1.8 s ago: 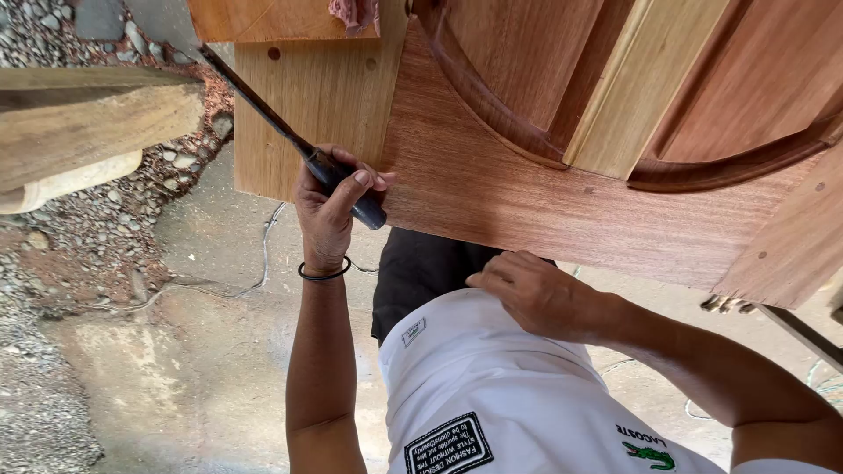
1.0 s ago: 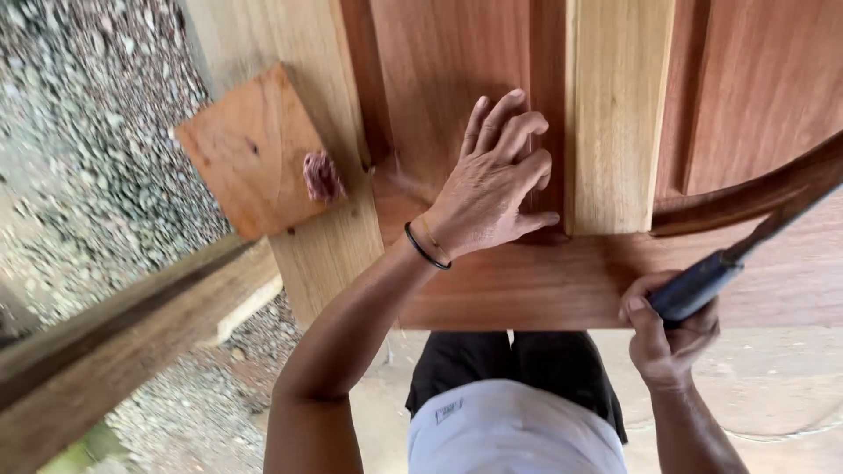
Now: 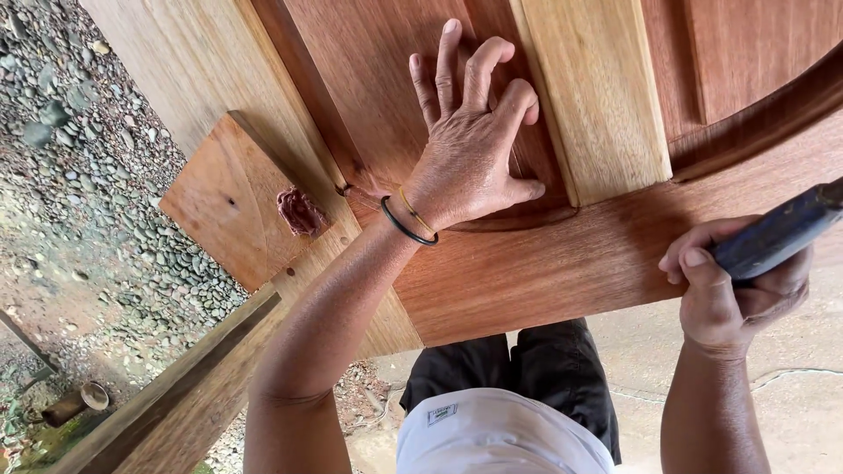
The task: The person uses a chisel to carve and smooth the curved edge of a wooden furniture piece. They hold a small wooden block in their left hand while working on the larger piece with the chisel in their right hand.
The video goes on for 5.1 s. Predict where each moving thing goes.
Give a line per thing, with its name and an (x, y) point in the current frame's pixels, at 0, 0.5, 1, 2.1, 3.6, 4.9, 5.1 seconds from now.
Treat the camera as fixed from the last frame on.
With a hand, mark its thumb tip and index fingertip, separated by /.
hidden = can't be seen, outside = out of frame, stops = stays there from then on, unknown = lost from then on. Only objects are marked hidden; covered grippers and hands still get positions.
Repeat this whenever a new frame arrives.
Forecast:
chisel with dark blue handle: (814, 207) (811, 206) (805, 205) (800, 208) (813, 189) (757, 180) (751, 182)
left hand: (537, 190)/(522, 122) (538, 191)/(523, 125) (544, 184)/(525, 121) (547, 176)/(530, 118) (474, 3)/(479, 6) outside outside
right hand: (694, 242)/(716, 249) (695, 241)/(718, 248) (692, 239)/(715, 245) (696, 238)/(734, 234) (693, 236)/(719, 240) (673, 244)/(683, 258) (673, 245)/(690, 254)

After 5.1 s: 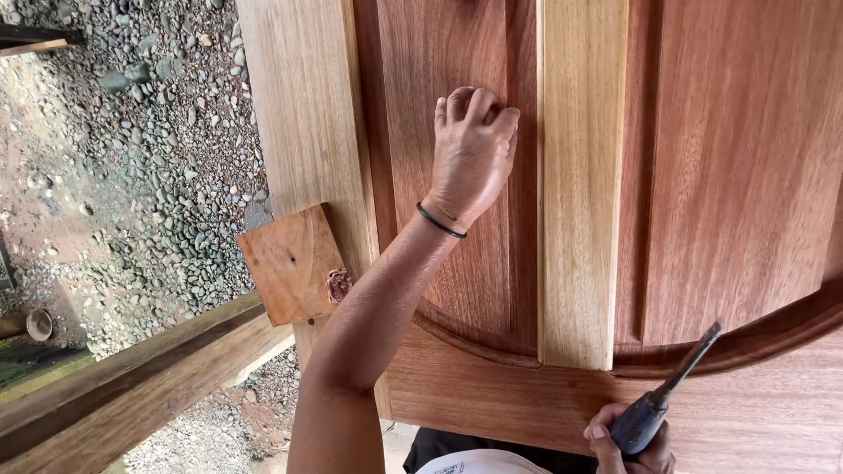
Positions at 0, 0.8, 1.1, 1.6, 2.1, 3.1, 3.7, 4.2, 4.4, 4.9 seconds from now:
chisel with dark blue handle: (657, 399) (635, 379) (629, 390) (619, 389) (622, 380) (616, 392) (627, 396) (628, 392) (699, 392) outside
left hand: (509, 129)/(510, 122) (374, 176)/(377, 151) (501, 131)/(504, 122) (490, 96)/(498, 78) (158, 305)/(173, 308) (358, 384)/(310, 368) (479, 390)/(445, 344) (563, 420)/(535, 368) (563, 449)/(532, 414) (432, 325)/(377, 320)
right hand: (597, 421)/(607, 432) (589, 421)/(604, 414) (585, 428)/(601, 422) (586, 431)/(605, 426) (582, 428)/(594, 412) (567, 423)/(590, 410) (572, 424)/(597, 418) (580, 439)/(603, 428) (649, 446)/(675, 429) outside

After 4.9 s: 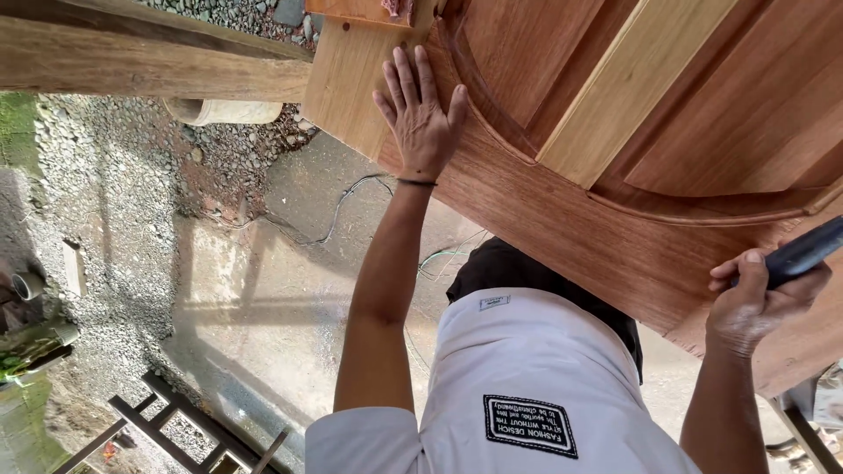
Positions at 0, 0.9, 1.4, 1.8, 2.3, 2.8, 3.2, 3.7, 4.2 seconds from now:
chisel with dark blue handle: (819, 242) (801, 251) outside outside outside outside (808, 236) (762, 222) (750, 233)
square wooden board with pink putty: (360, 9) (364, 4) outside (604, 71) (697, 83) (729, 68) (695, 59) stops
left hand: (462, 89)/(418, 51) outside (311, 11)/outside (509, 69)/(509, 62) (590, 92)/(594, 79) (629, 88)/(623, 57) (600, 106)/(585, 52) (448, 77)/(398, 49) (464, 90)/(423, 55)
right hand: (754, 259)/(783, 255) (765, 248)/(779, 256) (768, 248)/(787, 253) (836, 303)/outside outside (818, 288)/outside (745, 254)/(767, 245) (709, 237)/(728, 228) (702, 244)/(724, 233)

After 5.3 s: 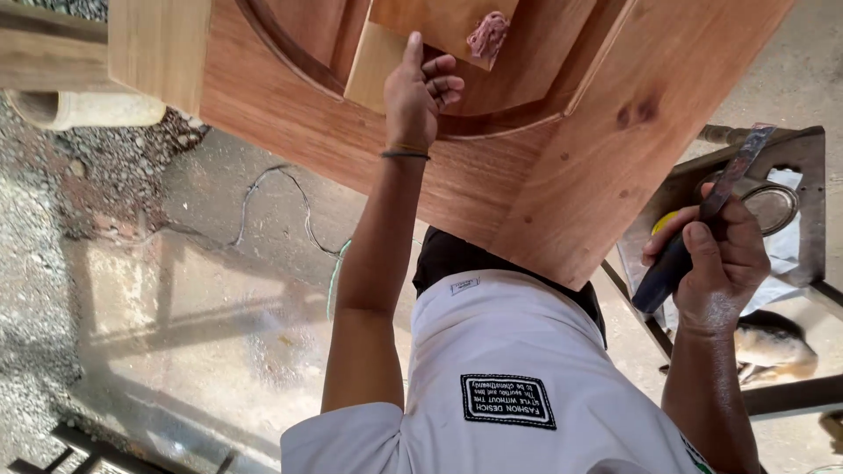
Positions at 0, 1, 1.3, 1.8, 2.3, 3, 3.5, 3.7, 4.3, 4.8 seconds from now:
chisel with dark blue handle: (706, 215) (692, 100) (593, 113) (482, 277) (443, 272) (474, 295) (494, 282) (509, 253) (509, 50) (473, 30)
square wooden board with pink putty: (444, 22) (363, 121) (285, 229) (315, 280) (309, 279) (290, 297) (300, 275) (282, 263) (280, 248) (312, 290)
left hand: (414, 35)/(443, 54) (310, 136)/(325, 129) (270, 301)/(258, 276) (302, 292)/(310, 255) (304, 290)/(313, 253) (327, 281)/(317, 261) (343, 264)/(330, 251) (297, 278)/(302, 244) (284, 277)/(299, 253) (330, 329)/(329, 305)
right hand: (694, 223)/(706, 187) (699, 84)/(675, 66) (599, 111)/(588, 92) (464, 276)/(433, 265) (451, 271)/(420, 259) (434, 294)/(406, 283) (445, 279)/(422, 272) (455, 260)/(431, 248) (455, 105)/(426, 104) (444, 89)/(420, 100)

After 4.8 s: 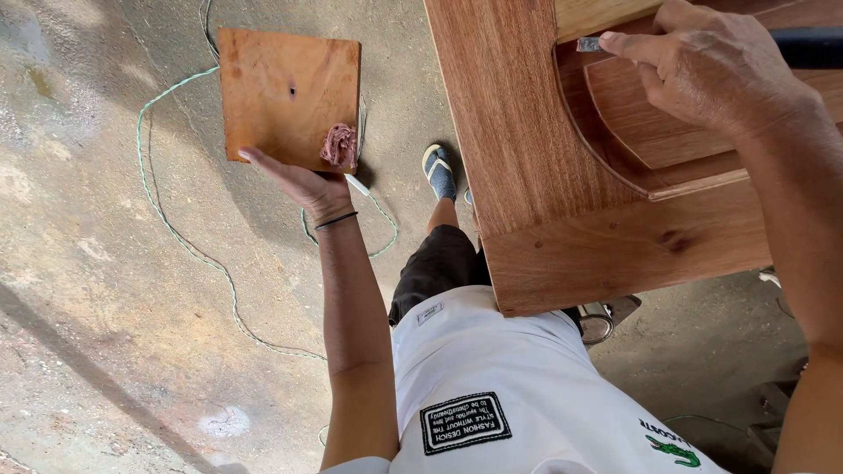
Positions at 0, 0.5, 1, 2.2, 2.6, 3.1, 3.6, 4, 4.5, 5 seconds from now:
chisel with dark blue handle: (751, 49) (701, 34) (679, 35) (721, 85) (706, 59) (687, 53) (647, 71) (667, 138) (652, 129) (654, 132)
square wooden board with pink putty: (290, 99) (299, 127) (307, 126) (305, 136) (305, 140) (304, 140) (300, 136) (306, 135) stops
left hand: (244, 159)/(247, 123) (255, 180)/(258, 152) (262, 177)/(268, 144) (260, 186)/(269, 154) (261, 191)/(273, 155) (260, 192)/(271, 157) (256, 189)/(270, 150) (260, 186)/(269, 154) (260, 188)/(276, 151) (263, 188)/(280, 150)
right hand: (645, 61)/(607, 39) (649, 60)/(605, 44) (652, 62)/(595, 43) (631, 83)/(593, 47) (644, 79)/(597, 46) (649, 71)/(606, 55) (659, 86)/(610, 56) (621, 92)/(605, 70) (602, 83)/(593, 62) (603, 94)/(597, 75)

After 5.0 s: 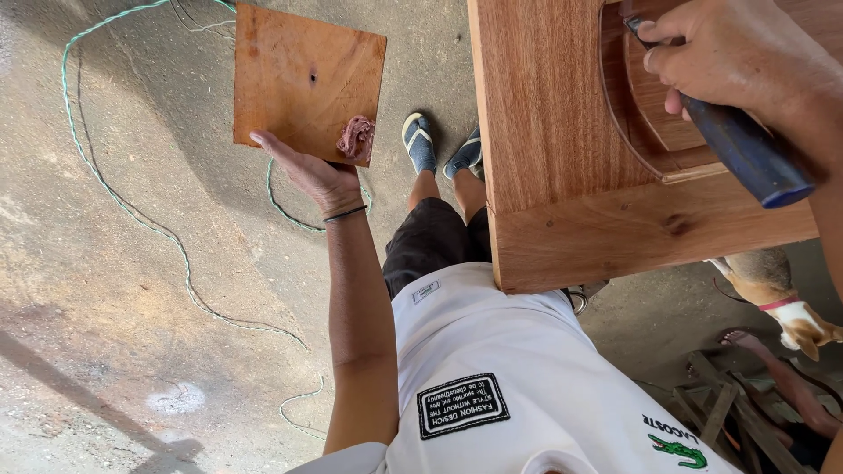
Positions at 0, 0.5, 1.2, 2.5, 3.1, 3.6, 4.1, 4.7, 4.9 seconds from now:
chisel with dark blue handle: (698, 105) (714, 82) (700, 93) (720, 77) (715, 70) (716, 97) (723, 75) (728, 82) (707, 121)
square wooden board with pink putty: (310, 83) (310, 89) (314, 89) (312, 87) (314, 87) (313, 86) (315, 85) (315, 83) (326, 77)
left hand: (254, 140)/(270, 97) (256, 146)/(272, 102) (261, 147)/(276, 103) (259, 147)/(271, 104) (259, 147)/(270, 106) (258, 145)/(270, 103) (260, 143)/(273, 100) (260, 144)/(265, 107) (258, 139)/(265, 117)
right hand: (653, 58)/(642, 38) (659, 33)/(649, 22) (649, 44)/(636, 23) (667, 38)/(642, 29) (659, 30)/(645, 9) (665, 57)/(641, 41) (670, 32)/(657, 15) (668, 43)/(650, 23) (636, 63)/(613, 46)

